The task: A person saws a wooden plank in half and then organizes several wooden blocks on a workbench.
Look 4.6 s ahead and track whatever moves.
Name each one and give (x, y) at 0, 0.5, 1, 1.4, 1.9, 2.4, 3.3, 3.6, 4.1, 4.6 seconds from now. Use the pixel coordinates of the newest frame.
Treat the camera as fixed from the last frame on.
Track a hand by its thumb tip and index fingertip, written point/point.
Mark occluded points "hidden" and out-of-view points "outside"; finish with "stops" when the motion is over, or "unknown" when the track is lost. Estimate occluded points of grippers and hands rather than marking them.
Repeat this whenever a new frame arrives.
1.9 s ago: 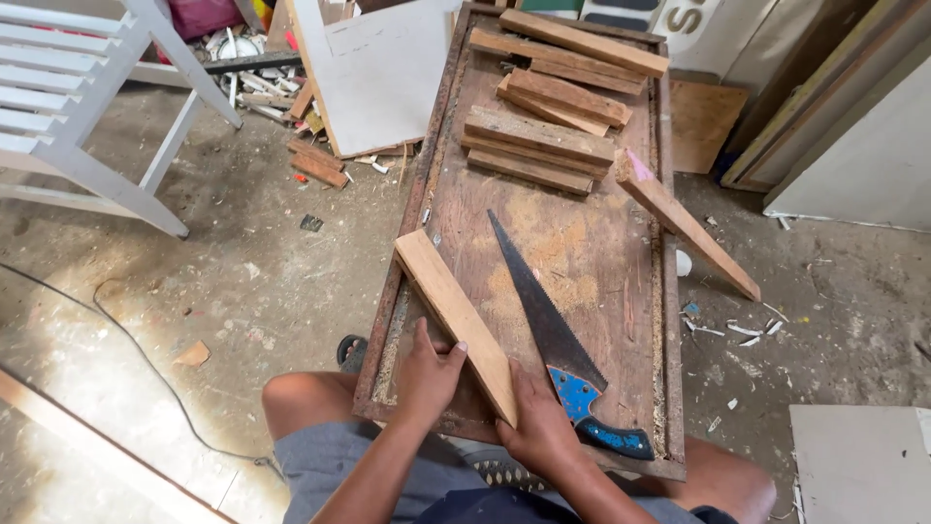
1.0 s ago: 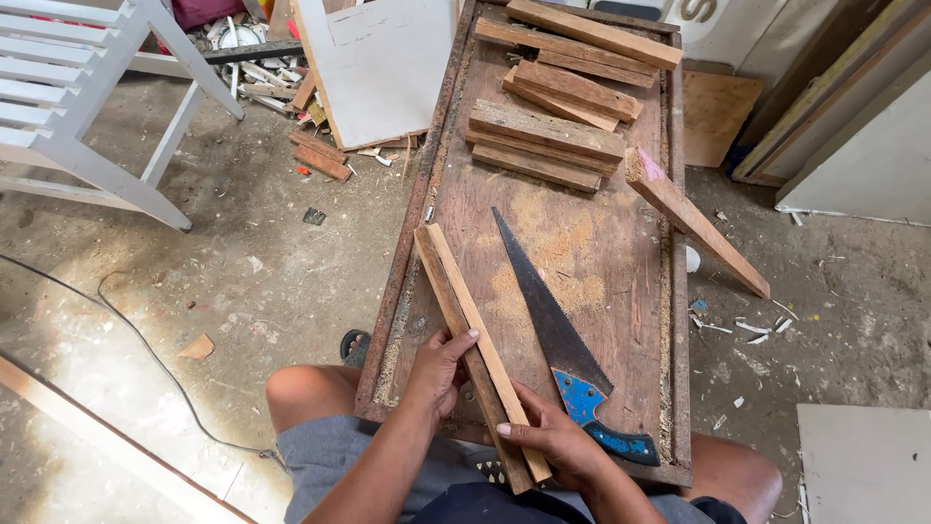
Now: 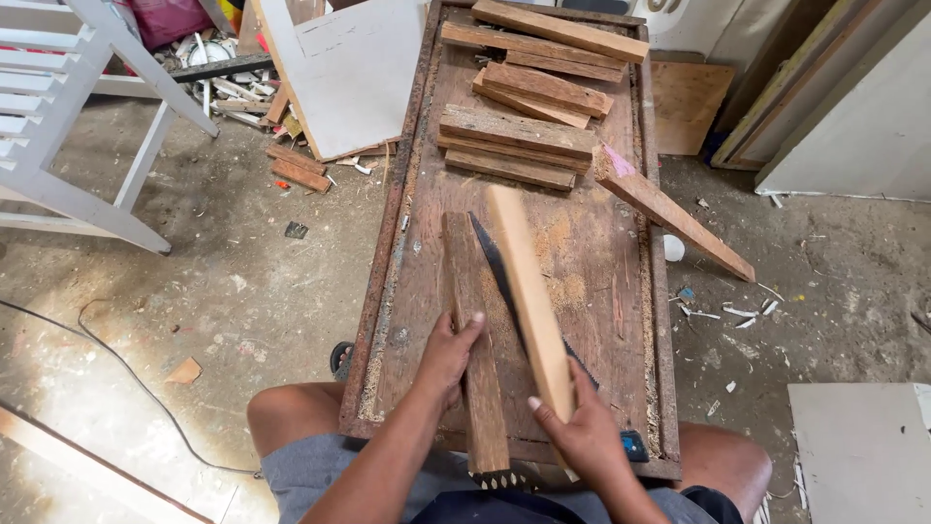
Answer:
light wooden plank piece: (534, 323) (586, 291) (594, 302) stops
dark wooden plank piece: (474, 341) (478, 323) (452, 309) (456, 317) (484, 315) stops
hand saw with blue handle: (572, 355) (572, 355) (552, 349) (599, 365) (646, 326) (632, 304) stops
short weathered wooden block: (509, 170) (509, 170) (509, 170) (509, 170) (509, 170) (509, 170) (487, 161) (502, 283) (535, 375) (542, 382)
left hand: (480, 314)/(469, 306) (477, 310)/(459, 296) (469, 313)/(436, 294) (477, 316)/(437, 298) (505, 318)/(463, 298) (405, 270)/(360, 252) (416, 270)/(370, 247) (414, 269)/(369, 250) (479, 312)/(472, 279) (499, 346)/(476, 295)
right hand: (533, 402)/(571, 355) (594, 375)/(627, 339) (571, 436)/(578, 403) (603, 452)/(629, 404) (645, 413)/(660, 370) (622, 347)/(631, 323) (525, 188)/(523, 174) (526, 307)/(511, 303) (558, 399)/(528, 418) (560, 411)/(553, 400)

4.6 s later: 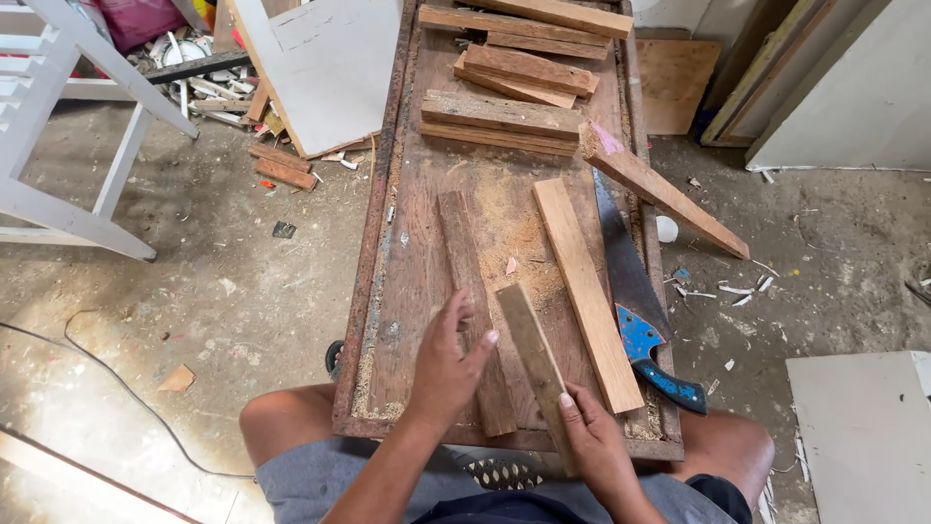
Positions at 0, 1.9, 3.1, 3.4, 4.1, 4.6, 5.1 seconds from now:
hand saw with blue handle: (633, 295) (633, 295) (633, 295) (633, 295) (686, 300) (613, 320) (623, 328)
short weathered wooden block: (540, 373) (569, 379) stops
long wooden plank: (665, 195) (540, 234) (283, 308) (298, 299) (361, 284) (348, 286) (352, 284)
left hand: (493, 338)/(467, 286) (487, 218)/(531, 172) (397, 286)/(395, 228) (577, 295)/(555, 229) (553, 223)/(542, 185) (543, 207)/(557, 197) (538, 220)/(547, 192)

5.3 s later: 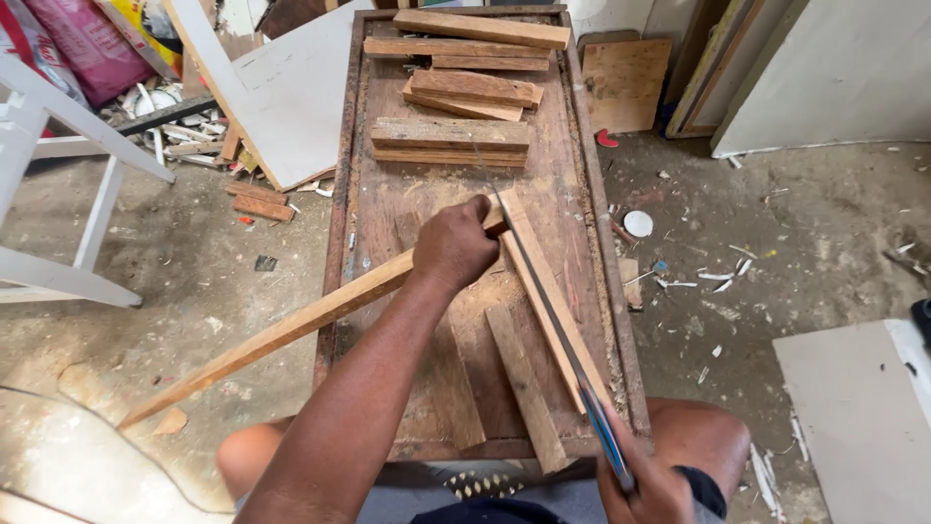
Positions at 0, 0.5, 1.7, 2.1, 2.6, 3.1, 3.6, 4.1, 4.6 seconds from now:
hand saw with blue handle: (560, 332) (548, 324) (585, 270) (577, 268) stops
short weathered wooden block: (525, 386) (525, 386) (525, 386) (525, 386) (525, 386) (525, 386) (525, 386) (528, 329) (503, 260)
long wooden plank: (320, 310) (315, 313) (303, 323) (301, 320) (268, 333) (276, 330) (289, 335) (288, 332) (280, 334)
left hand: (484, 236)/(492, 225) (479, 253)/(488, 243) (503, 301)/(507, 243) (418, 271)/(395, 209) (249, 364)/(255, 325) (303, 356)/(299, 308) (467, 285)/(472, 274) (444, 268)/(446, 238) (470, 293)/(451, 245)
right hand: (600, 444)/(607, 399) (578, 441)/(593, 394) (575, 315)/(591, 294) (522, 271)/(543, 251) (530, 267)/(565, 242) (560, 261)/(565, 254) (538, 310)/(543, 291) (566, 371)/(556, 322) (539, 271)/(518, 236)

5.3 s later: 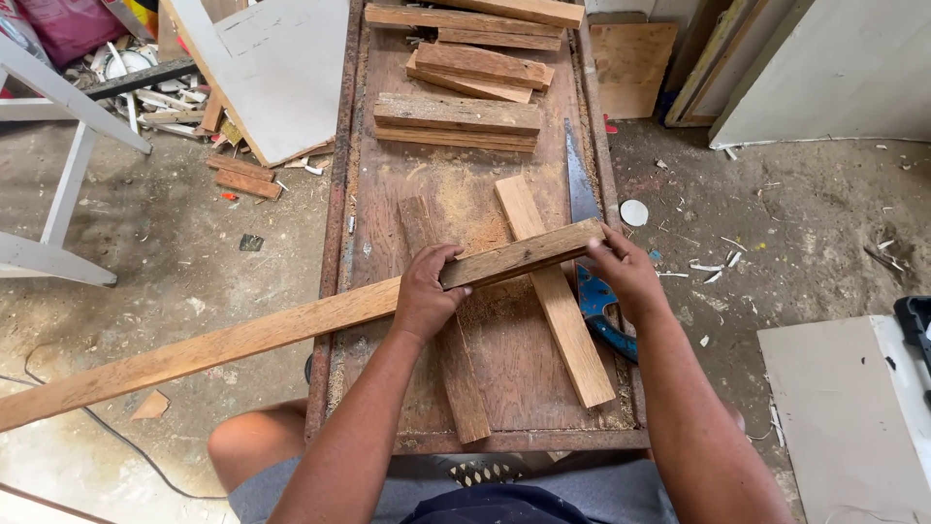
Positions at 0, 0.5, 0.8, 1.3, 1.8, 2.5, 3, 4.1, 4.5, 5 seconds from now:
right hand: (590, 249)/(599, 229) (602, 230)/(602, 230) (640, 223)/(606, 233) (639, 222)/(606, 234) (631, 225)/(605, 232) (631, 225)/(605, 229) (627, 226)/(602, 225) (642, 235)/(608, 237) (629, 224)/(601, 222) (627, 228)/(603, 223)

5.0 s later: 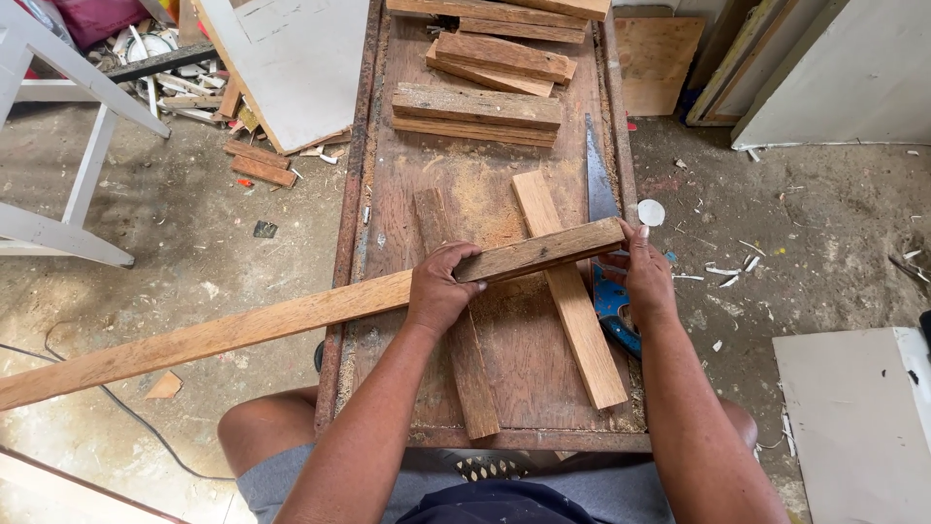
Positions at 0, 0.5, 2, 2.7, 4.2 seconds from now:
long wooden plank: (310, 310) (310, 311) (309, 314) (299, 318) (291, 329)
left hand: (485, 289)/(479, 255) (486, 289)/(478, 256) (258, 343)/(271, 301) (253, 344)/(255, 326) (253, 350)/(254, 331)
right hand: (646, 227)/(620, 221) (648, 233)/(622, 226) (499, 283)/(481, 251) (587, 206)/(597, 200) (603, 215)/(606, 221)

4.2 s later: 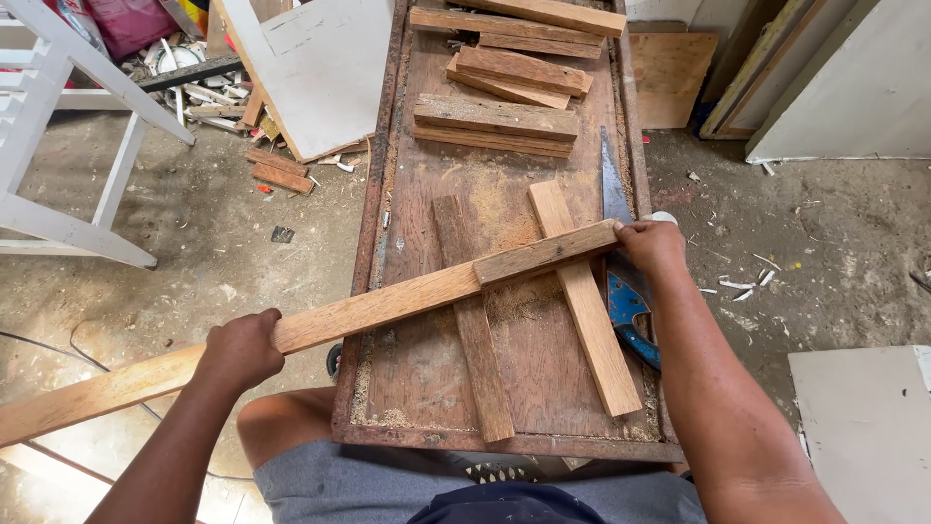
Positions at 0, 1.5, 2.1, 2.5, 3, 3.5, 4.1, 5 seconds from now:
hand saw with blue handle: (621, 274) (696, 318) (528, 318) (528, 314) (528, 312) (533, 312) (533, 297) (520, 287)
short weathered wooden block: (548, 250) (570, 218) (566, 223) (565, 222) (566, 223) (561, 212) stops
long wooden plank: (313, 327) (331, 320) (332, 322) (334, 321) (335, 320) (334, 321) (336, 321) (344, 317)
left hand: (275, 348)/(276, 330) (302, 343)/(310, 331) (299, 346)/(308, 334) (301, 349)/(309, 335) (300, 348)/(309, 335) (303, 349)/(309, 333) (406, 285)/(388, 241) (488, 241)/(477, 243)
right hand: (620, 223)/(622, 229) (682, 404)/(699, 380) (555, 410)/(562, 360) (559, 410)/(563, 361) (554, 404)/(561, 356) (563, 406)/(569, 357) (568, 385)/(564, 340) (552, 379)/(555, 334)

